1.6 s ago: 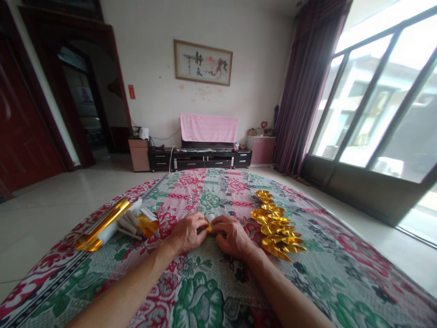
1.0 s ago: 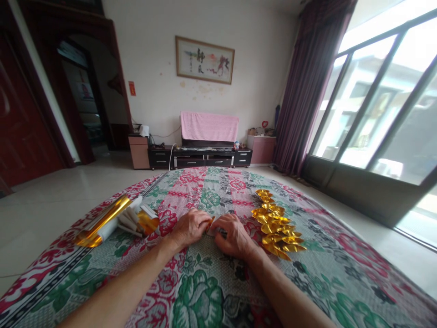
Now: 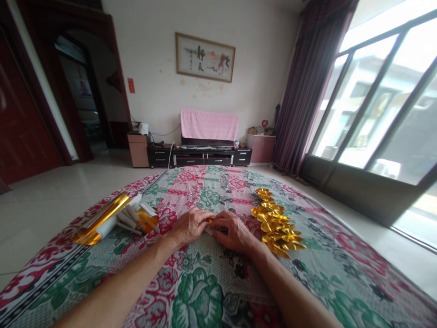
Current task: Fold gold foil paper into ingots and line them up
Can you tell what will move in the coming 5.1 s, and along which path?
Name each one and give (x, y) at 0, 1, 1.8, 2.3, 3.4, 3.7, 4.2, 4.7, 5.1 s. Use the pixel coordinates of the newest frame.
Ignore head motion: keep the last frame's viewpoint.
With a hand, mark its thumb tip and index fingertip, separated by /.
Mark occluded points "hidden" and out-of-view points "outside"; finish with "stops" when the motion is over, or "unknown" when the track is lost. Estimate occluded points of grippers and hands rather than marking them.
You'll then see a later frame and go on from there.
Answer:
right hand: (216, 233)/(210, 229) (219, 229)/(210, 226) (214, 225)/(212, 229) stops

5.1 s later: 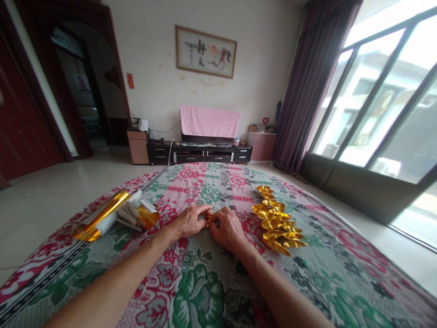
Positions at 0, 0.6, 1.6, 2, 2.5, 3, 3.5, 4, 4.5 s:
left hand: (205, 221)/(214, 208) (206, 221)/(213, 207) (208, 222)/(214, 207) (206, 222)/(217, 209) (205, 216)/(207, 221) (208, 219)/(213, 218) (210, 222)/(214, 222) (203, 217)/(209, 212) (207, 222)/(210, 227)
right hand: (213, 222)/(211, 223) (213, 223)/(211, 223) (216, 223)/(216, 219) (220, 222)/(215, 216) (220, 224)/(214, 221) (220, 225)/(211, 223) (224, 230)/(211, 223) stops

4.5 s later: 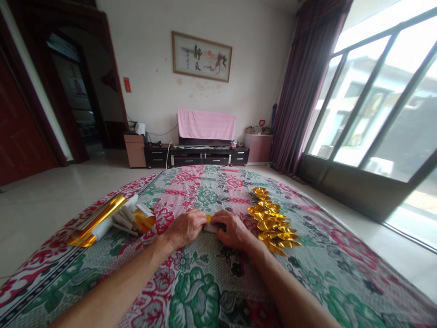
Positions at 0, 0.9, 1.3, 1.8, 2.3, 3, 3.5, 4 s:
right hand: (223, 231)/(209, 227) (221, 233)/(210, 227) (217, 231)/(209, 231) (219, 230)/(210, 228) (218, 227)/(209, 229) (216, 224)/(210, 228) stops

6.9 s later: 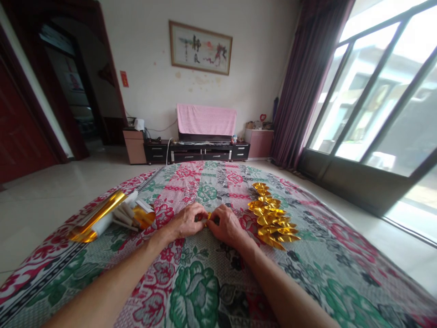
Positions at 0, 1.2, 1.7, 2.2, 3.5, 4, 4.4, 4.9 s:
left hand: (205, 222)/(208, 219) (203, 221)/(210, 211) (203, 220)/(209, 211) (202, 221)/(209, 210) (198, 217)/(207, 209) (201, 220)/(209, 214) (201, 219)/(208, 221) (199, 220)/(205, 221)

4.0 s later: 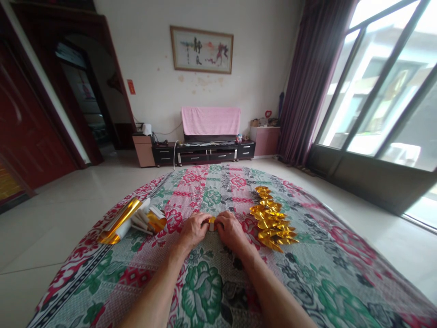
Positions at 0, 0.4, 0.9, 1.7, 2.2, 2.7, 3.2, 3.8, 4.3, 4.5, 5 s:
left hand: (206, 224)/(213, 218) (206, 223)/(212, 225) (204, 224)/(210, 225) (205, 225)/(212, 228) (206, 225)/(212, 227) (203, 228)/(212, 227) (204, 228)/(211, 227) (206, 224)/(211, 226) (207, 221)/(213, 219) (208, 219)/(213, 215) (208, 218)/(212, 214)
right hand: (219, 223)/(214, 225) (221, 229)/(214, 225) (222, 226)/(218, 226) (219, 229)/(213, 229) (219, 228)/(213, 230) (218, 228)/(212, 229) (216, 224)/(213, 228) (219, 227)/(214, 227) (220, 224)/(214, 220) (220, 223)/(214, 216) (219, 222)/(215, 216)

